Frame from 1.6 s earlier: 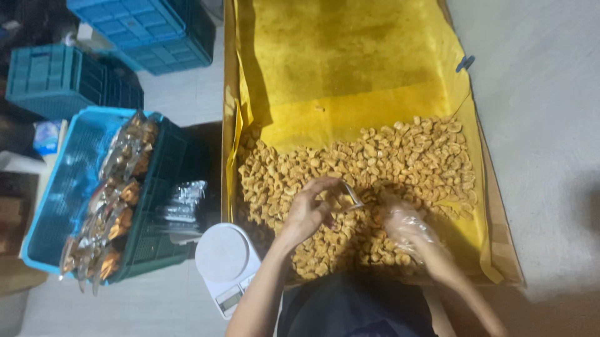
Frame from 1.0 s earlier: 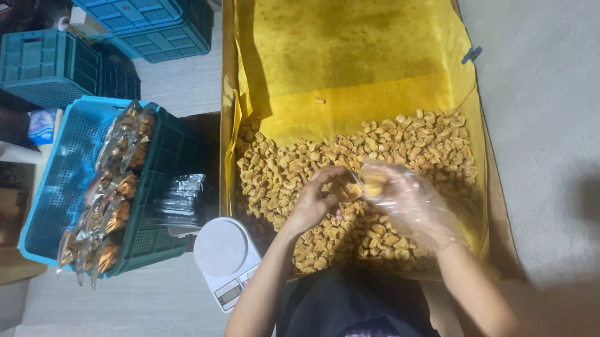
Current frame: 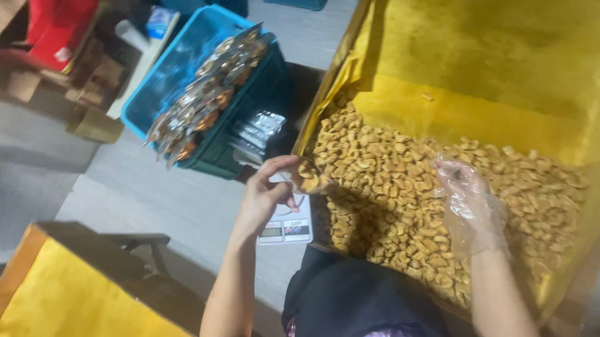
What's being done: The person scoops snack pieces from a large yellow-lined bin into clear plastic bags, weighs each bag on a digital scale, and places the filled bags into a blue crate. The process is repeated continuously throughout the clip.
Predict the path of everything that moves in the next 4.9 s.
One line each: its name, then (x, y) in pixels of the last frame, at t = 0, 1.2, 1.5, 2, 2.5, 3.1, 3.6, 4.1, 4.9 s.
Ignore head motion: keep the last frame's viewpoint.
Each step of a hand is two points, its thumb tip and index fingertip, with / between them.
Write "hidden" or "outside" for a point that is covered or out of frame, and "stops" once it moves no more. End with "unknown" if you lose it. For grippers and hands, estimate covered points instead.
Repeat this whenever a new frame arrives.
clear plastic snack pouch: (308, 177) (259, 188) (265, 187) (348, 126) (391, 116) (377, 123) (379, 122) (414, 128) (381, 239)
left hand: (287, 189)/(297, 163) (238, 197)/(233, 178) (263, 208)/(254, 186) (316, 82)/(307, 87) (371, 88)/(390, 67) (351, 110)/(363, 96) (375, 90)/(374, 80) (418, 112)/(404, 96) (380, 187)/(373, 183)
right hand: (438, 171)/(437, 165) (381, 176)/(380, 168) (378, 178)/(377, 171) (393, 163)/(377, 154) (420, 154)/(411, 141) (410, 157)/(394, 142) (411, 160)/(401, 146) (428, 168)/(420, 144) (403, 187)/(400, 176)

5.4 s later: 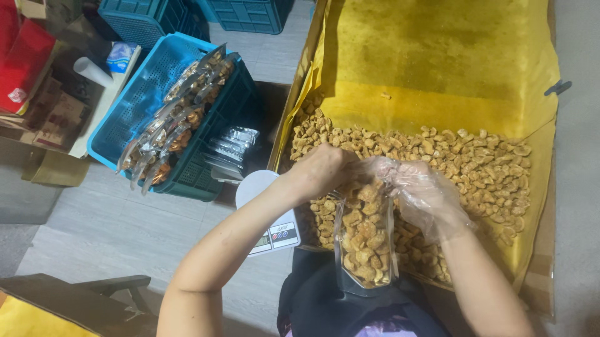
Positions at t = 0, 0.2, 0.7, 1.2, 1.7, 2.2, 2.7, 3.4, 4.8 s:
clear plastic snack pouch: (366, 229) (358, 235) (358, 230) (319, 175) (235, 105) (130, 57) (145, 107) (143, 113) hidden
left hand: (362, 173)/(354, 171) (377, 175)/(370, 171) (322, 180)/(313, 178) (299, 140)/(308, 142) (216, 88)/(225, 79) (115, 63)/(116, 38) (134, 113)/(132, 95) (225, 158)/(209, 155) (291, 131)/(280, 144)
right hand: (402, 166)/(394, 166) (401, 169)/(392, 168) (401, 179)/(393, 176) (335, 130)/(327, 125) (235, 62)/(232, 63) (136, 41)/(122, 38) (144, 94)/(140, 96) (219, 90)/(214, 94) (291, 123)/(280, 99)

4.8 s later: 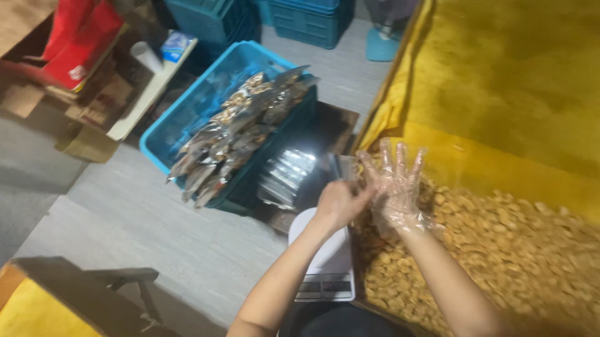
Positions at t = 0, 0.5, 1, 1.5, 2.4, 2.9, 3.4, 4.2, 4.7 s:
clear plastic snack pouch: (345, 172) (461, 271) (472, 193) (467, 229) (463, 208) (478, 239) (471, 244) (489, 252) (501, 246)
left hand: (373, 191)/(355, 199) (480, 267)/(478, 268) (428, 210)/(448, 193) (464, 243)/(453, 242) (440, 222)/(453, 200) (433, 211)/(418, 185) (416, 209)/(407, 208) (426, 211)/(424, 216) (438, 212)/(436, 213)
right hand: (370, 177)/(364, 152) (464, 236)/(454, 200) (536, 246)/(528, 230) (477, 242)/(470, 244) (476, 216)/(467, 215) (492, 249)/(480, 232) (536, 272)/(523, 263) (550, 276)/(535, 273) (571, 280)/(567, 273)

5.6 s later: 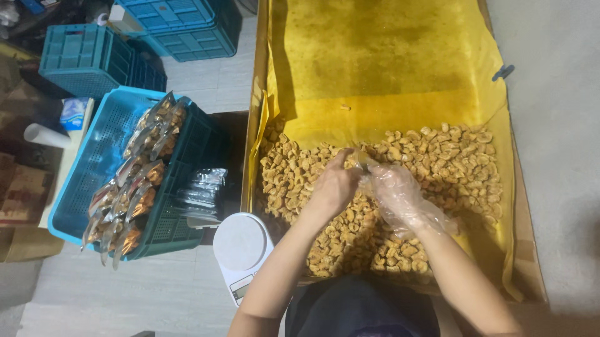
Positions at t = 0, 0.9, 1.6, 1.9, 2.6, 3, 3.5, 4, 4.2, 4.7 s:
clear plastic snack pouch: (362, 167) (306, 155) (319, 179) (368, 186) (380, 183) (354, 171) (359, 169) (374, 176) (381, 180) (395, 177)
handful of golden snack pieces: hidden hidden hidden hidden hidden hidden hidden (424, 175) (405, 156) hidden
left hand: (348, 175)/(361, 171) (289, 171)/(300, 139) (305, 196)/(316, 161) (364, 198)/(357, 167) (369, 188)/(367, 161) (341, 180)/(340, 150) (342, 184)/(346, 155) (367, 192)/(366, 158) (383, 194)/(373, 159) (384, 187)/(389, 162)
right hand: (368, 175)/(366, 175) (362, 193)/(351, 168) (365, 202)/(359, 184) (402, 172)/(409, 145) (425, 148)/(415, 139) (389, 228)/(390, 208) (400, 227)/(393, 219) (431, 163)/(432, 150) (426, 138)/(427, 126) (443, 140)/(427, 132)

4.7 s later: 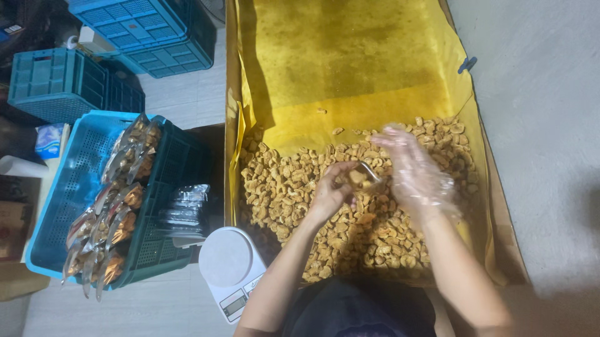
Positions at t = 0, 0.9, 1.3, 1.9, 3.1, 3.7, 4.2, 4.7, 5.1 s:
clear plastic snack pouch: (364, 178) (340, 177) (347, 181) (347, 179) (338, 190) (342, 189) (246, 217) (191, 263) (172, 270)
handful of golden snack pieces: hidden hidden (387, 176) (347, 177) hidden hidden hidden hidden hidden
golden snack piece: hidden hidden hidden hidden (371, 213) (396, 164) hidden hidden hidden
left hand: (354, 189)/(357, 164) (327, 192)/(338, 166) (343, 195)/(346, 167) (341, 194)/(341, 163) (334, 195)/(338, 168) (328, 199)/(337, 174) (223, 237)/(225, 210) (165, 280)/(155, 257) (149, 283)/(141, 265)
right hand: (397, 139)/(386, 132) (365, 243)/(370, 225) (397, 179)/(396, 159) (356, 151)/(366, 135) (372, 203)/(368, 193) (390, 146)/(387, 136) (333, 199)/(338, 182) (301, 211)/(301, 196) (305, 209)/(303, 196)

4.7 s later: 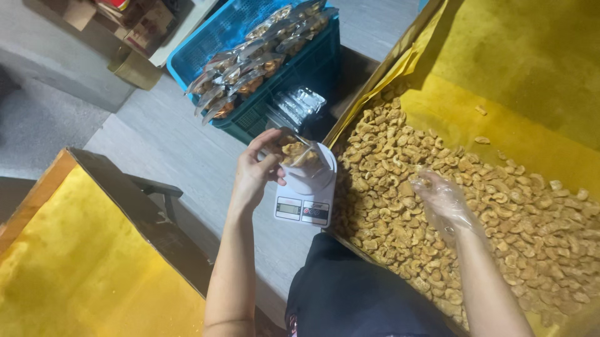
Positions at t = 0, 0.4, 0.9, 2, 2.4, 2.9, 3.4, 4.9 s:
clear plastic snack pouch: (303, 159) (299, 154) (302, 152) (301, 151) (312, 150) (390, 109) (423, 144) (402, 258)
left hand: (278, 157)/(280, 132) (279, 151)/(279, 132) (284, 143)/(281, 137) (297, 172)/(288, 134) (298, 152)/(294, 143) (371, 74)/(357, 74) (424, 104)/(420, 100) (417, 204)/(414, 202)
right hand: (411, 186)/(416, 172) (413, 187)/(417, 173) (408, 187)/(411, 173) (460, 180)/(466, 173) (425, 186)/(428, 181) (430, 154)/(412, 133) (501, 252)/(441, 208) (460, 213)/(437, 201)

